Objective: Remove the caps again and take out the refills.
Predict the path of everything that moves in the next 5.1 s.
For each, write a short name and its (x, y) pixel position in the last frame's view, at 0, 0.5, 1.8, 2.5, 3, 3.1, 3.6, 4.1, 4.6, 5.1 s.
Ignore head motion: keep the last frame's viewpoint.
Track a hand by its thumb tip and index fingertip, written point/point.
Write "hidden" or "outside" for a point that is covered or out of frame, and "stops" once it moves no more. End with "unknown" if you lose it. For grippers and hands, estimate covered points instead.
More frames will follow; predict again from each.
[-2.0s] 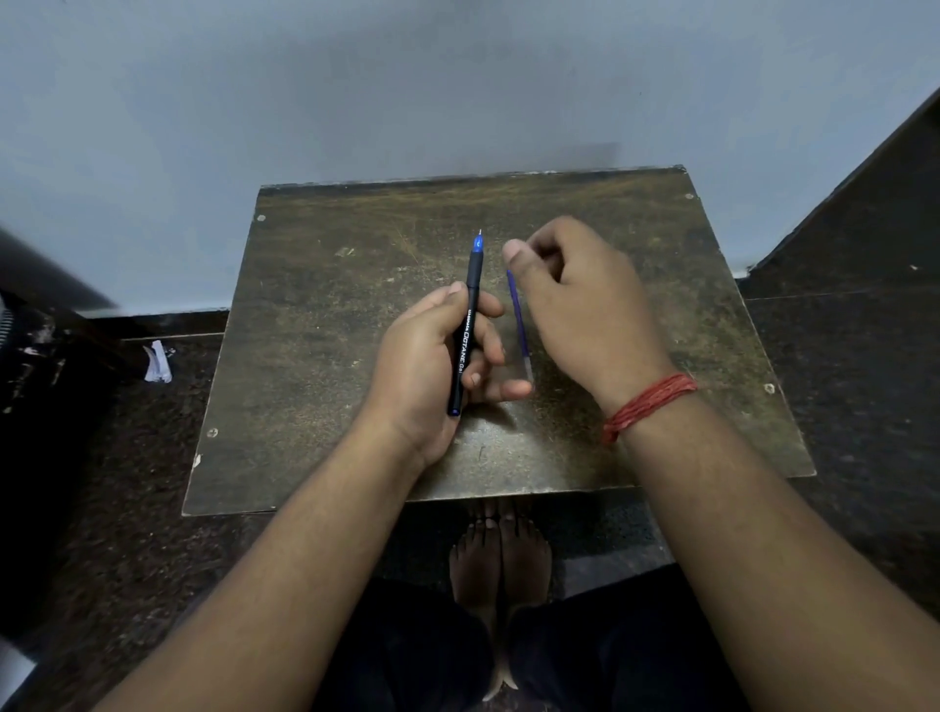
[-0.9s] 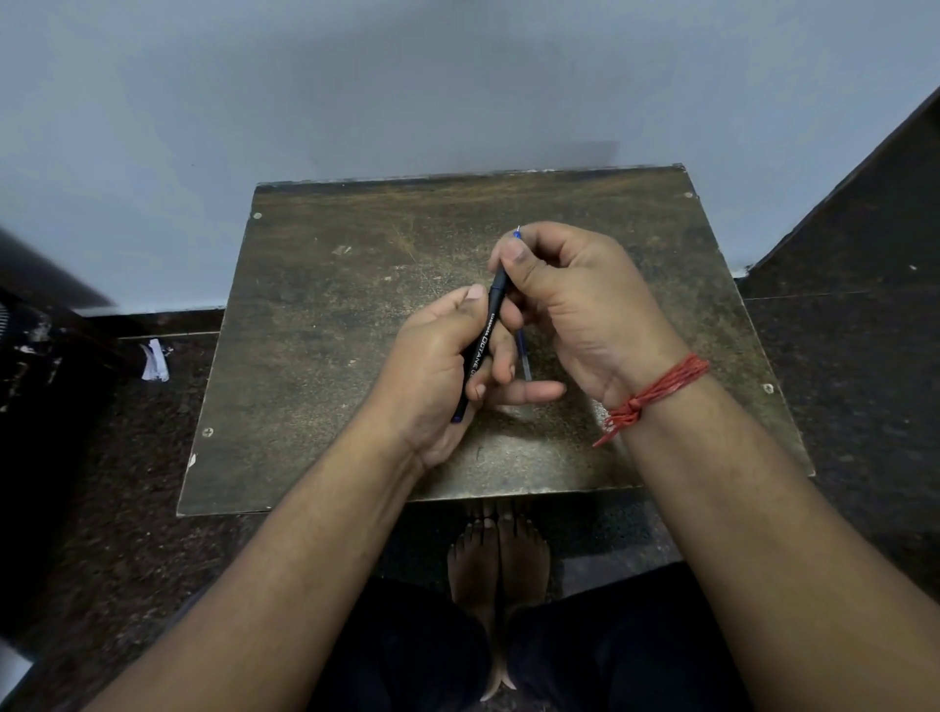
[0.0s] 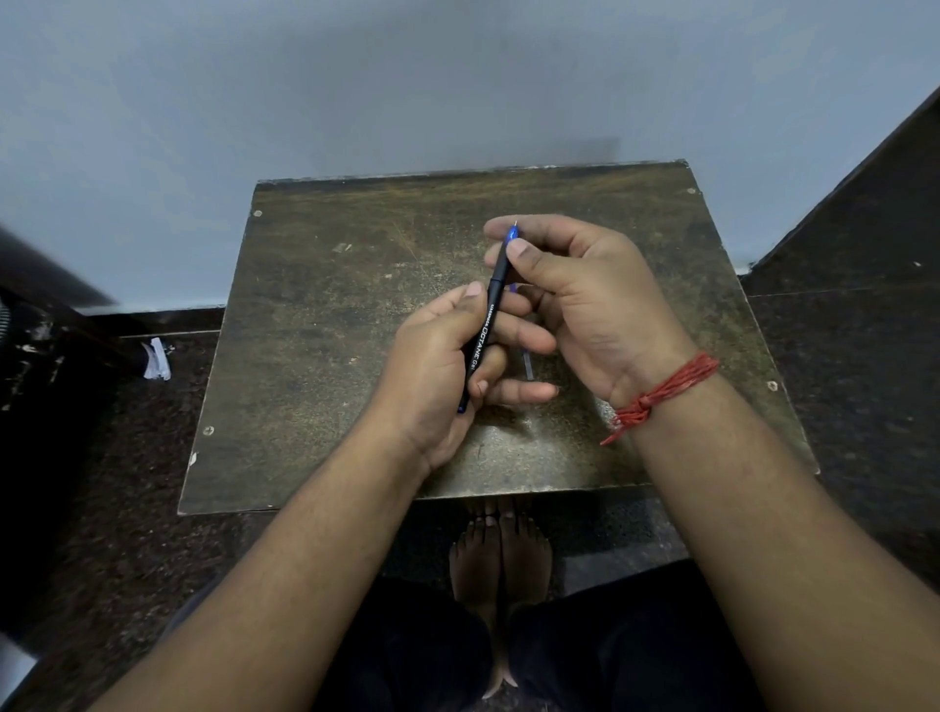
black pen grip with blue tip: (504, 257) (500, 259) (505, 255) (503, 255) (506, 253) (505, 254) (506, 257) (510, 259) (511, 259) (557, 225)
right hand: (511, 249)/(491, 236) (493, 253)/(502, 252) (511, 244)/(514, 232) (509, 244)/(508, 241) (520, 260)/(498, 236) (515, 245)/(507, 235) (521, 260)/(514, 233) (510, 255)/(517, 235) (507, 243)/(522, 236) (567, 216)/(576, 205)

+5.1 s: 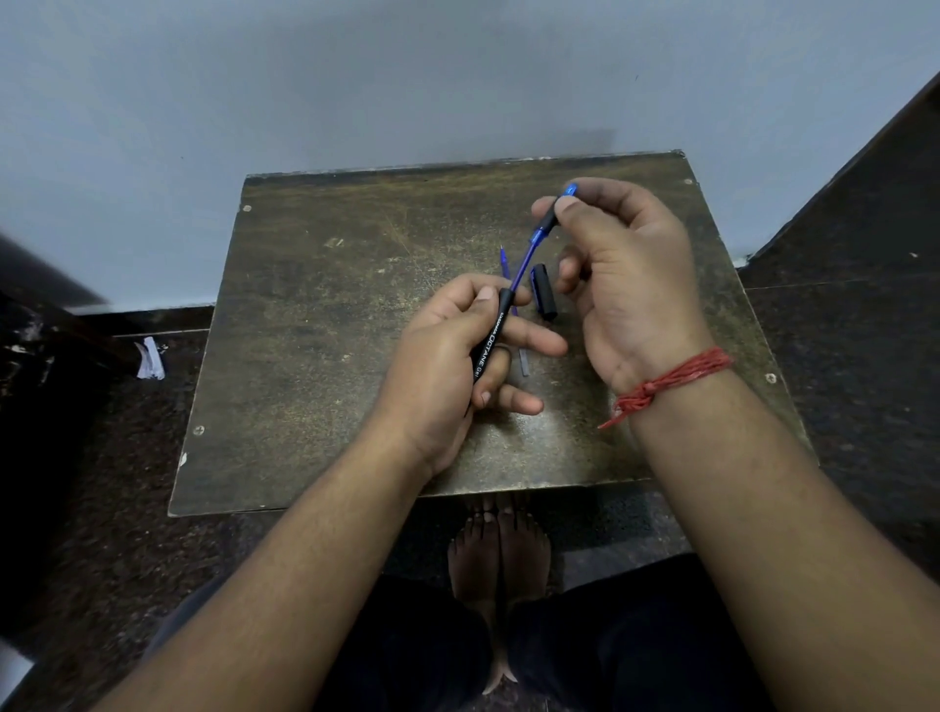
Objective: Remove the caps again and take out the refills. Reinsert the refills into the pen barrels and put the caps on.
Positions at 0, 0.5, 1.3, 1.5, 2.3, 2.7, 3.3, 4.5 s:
black pen barrel: (488, 345) (471, 337) (472, 337) (472, 337) (483, 343) (482, 342) (477, 339) (432, 322)
black pen grip with blue tip: (552, 216) (616, 215) (566, 276) (559, 280) stops
blue ink refill: (521, 269) (499, 243) (498, 242) (496, 242) (524, 247) (652, 215) (643, 289) (641, 294)
blue ink refill: (514, 311) (514, 311) (514, 311) (514, 311) (514, 311) (514, 311) (514, 311) (491, 302)
left hand: (497, 288)/(527, 299) (477, 282)/(506, 290) (477, 283)/(507, 290) (475, 279)/(505, 289) (488, 288)/(519, 303) (489, 291)/(518, 305) (483, 289)/(512, 302) (429, 270)/(460, 274)
right hand: (562, 207)/(572, 196) (607, 209)/(622, 210) (559, 241)/(570, 245) (566, 214)/(568, 228) (524, 221)/(526, 247) (678, 173)/(670, 187) (629, 253)/(637, 261) (511, 308)/(517, 312)

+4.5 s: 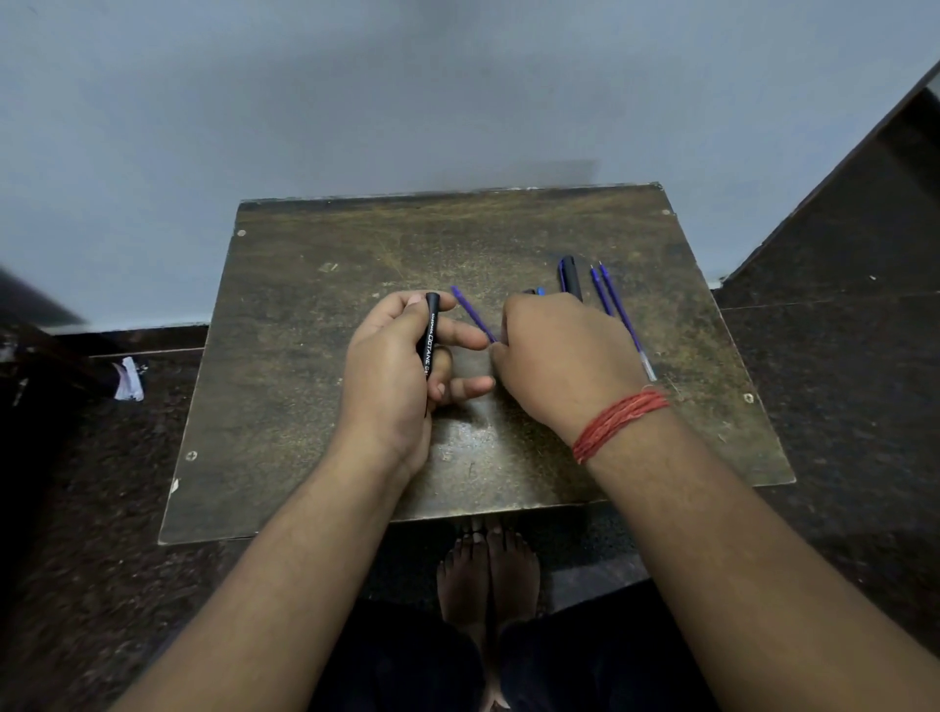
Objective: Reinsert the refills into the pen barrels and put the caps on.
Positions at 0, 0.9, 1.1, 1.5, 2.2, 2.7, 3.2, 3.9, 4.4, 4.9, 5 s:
black pen barrel: (427, 346) (455, 352) (450, 355) (462, 364) (460, 362) (464, 363) (460, 360) (456, 359) (456, 360) (474, 369) (474, 369)
black pen grip with blue tip: (539, 292) hidden hidden hidden hidden hidden hidden (541, 310) (540, 245) (549, 245) (549, 245)
blue ink refill: (485, 327) (475, 272) (487, 262) (541, 235) (494, 270) (496, 277) (489, 276) (480, 275) (482, 276) (509, 290) (509, 290)
left hand: (425, 297)/(454, 300) (452, 303)/(484, 308) (453, 299)/(488, 308) (469, 309)/(498, 325) (465, 304)/(495, 319) (470, 304)/(500, 323) (465, 304)/(495, 319) (458, 305)/(489, 317) (459, 305)/(491, 319) (484, 314)/(511, 334) (484, 314)/(511, 334)
right hand: (503, 332)/(509, 335) (477, 319)/(483, 317) (494, 292)/(487, 271) (522, 253)/(527, 248) (484, 281)/(484, 286) (487, 260)/(494, 287) (501, 258)/(500, 283) (543, 289)/(559, 294) (539, 244)/(546, 261) (543, 246)/(558, 226) (541, 246)/(555, 229)

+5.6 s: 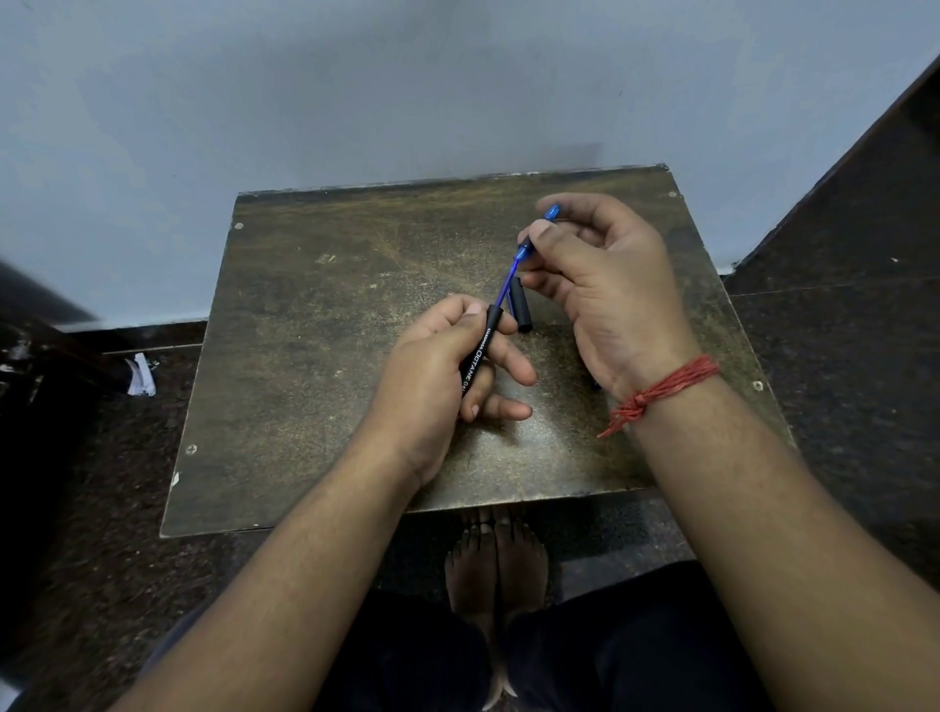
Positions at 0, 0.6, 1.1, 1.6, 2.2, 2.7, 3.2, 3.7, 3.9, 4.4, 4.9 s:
black pen grip with blue tip: (538, 233) (492, 268) (490, 269) (497, 269) stops
left hand: (485, 306)/(513, 326) (467, 298)/(500, 316) (470, 297)/(501, 315) (476, 298)/(505, 316) (478, 302)/(507, 322) (475, 300)/(504, 319) (477, 298)/(507, 319) (473, 296)/(503, 316) (478, 299)/(507, 319) (472, 299)/(502, 319) (476, 291)/(497, 318)
right hand: (534, 231)/(541, 212) (494, 274)/(502, 231) (481, 261)/(498, 234) (489, 266)/(494, 232) (487, 261)/(497, 230) (489, 264)/(500, 228) (487, 267)/(497, 230) (492, 264)/(498, 230) (481, 263)/(495, 238) (485, 266)/(488, 242) (497, 262)/(495, 257)

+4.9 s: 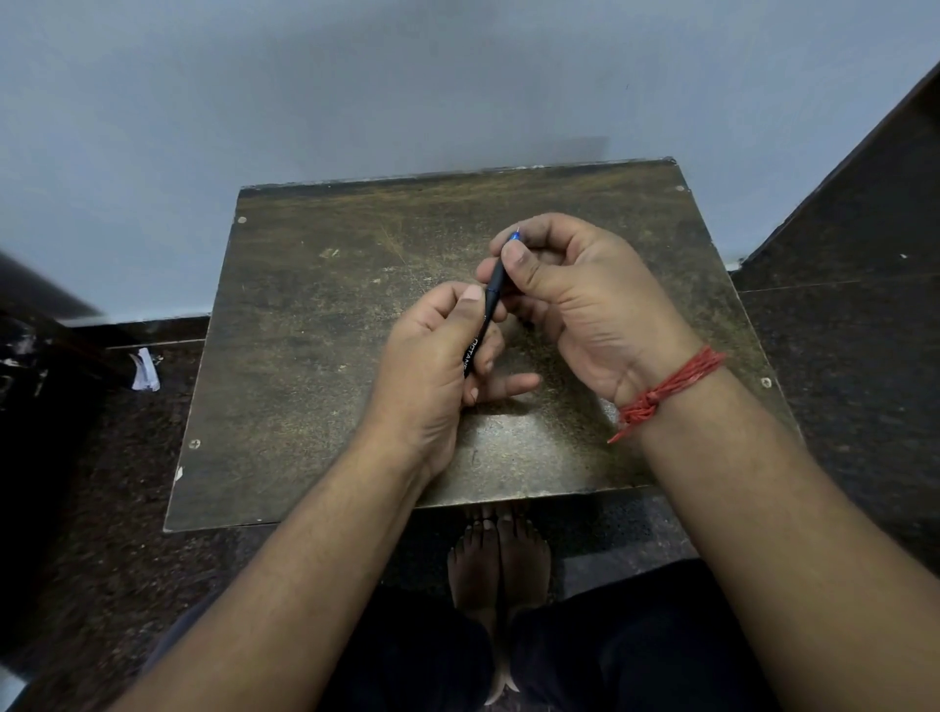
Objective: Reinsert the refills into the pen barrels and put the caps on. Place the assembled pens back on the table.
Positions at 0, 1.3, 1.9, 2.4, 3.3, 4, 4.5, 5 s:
black pen barrel: (473, 349) (451, 344) (481, 355) (477, 354) (472, 339) (516, 346) (559, 356) (555, 335)
black pen grip with blue tip: (504, 264) (464, 257) (511, 274) (506, 277) hidden hidden hidden hidden
black pen cap with blue clip: hidden (505, 288) (566, 219) (526, 234) (476, 243) (526, 234) (537, 270) (538, 270)
left hand: (481, 286)/(503, 313) (447, 288)/(476, 295) (482, 298)/(506, 318) (484, 299)/(505, 319) (457, 281)/(477, 308) (469, 292)/(480, 287) (467, 310)/(422, 235) (473, 303)/(420, 227)
right hand: (502, 256)/(500, 251) (514, 292)/(515, 278) (559, 222)/(560, 197) (519, 241)/(518, 207) (466, 262)/(477, 218) (518, 256)/(541, 238) (535, 274)/(556, 262) (531, 314)/(575, 276)

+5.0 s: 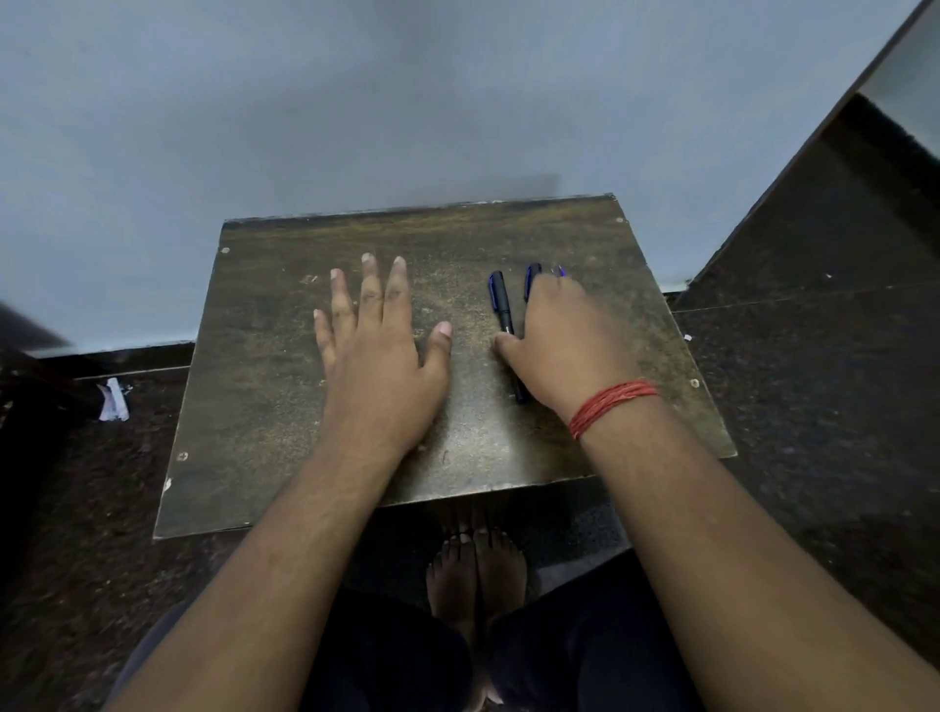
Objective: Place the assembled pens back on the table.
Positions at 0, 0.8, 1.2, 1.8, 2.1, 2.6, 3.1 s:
black pen barrel: (511, 345) (383, 348) stops
black pen cap with blue clip: (498, 291) (388, 291) stops
blue ink refill: (582, 319) (582, 319) (582, 319) (542, 294) (495, 292) (480, 296) (483, 311)
blue ink refill: (572, 322) (572, 322) (572, 322) (538, 296) (492, 297) (475, 297) (477, 313)
capped black pen: (532, 283) (401, 291) (409, 334) stops
left hand: (440, 320)/(392, 255) (356, 328)/(306, 267) (361, 330)/(320, 270) (403, 321)/(365, 264) (406, 319)/(368, 263) (407, 320)/(367, 263) (409, 354)/(369, 290)
right hand: (493, 329)/(530, 296) (394, 326)/(404, 302) (412, 304)/(436, 290) (550, 315)/(555, 298) (506, 317)/(504, 298) (496, 317)/(492, 306) (460, 329)/(492, 302)

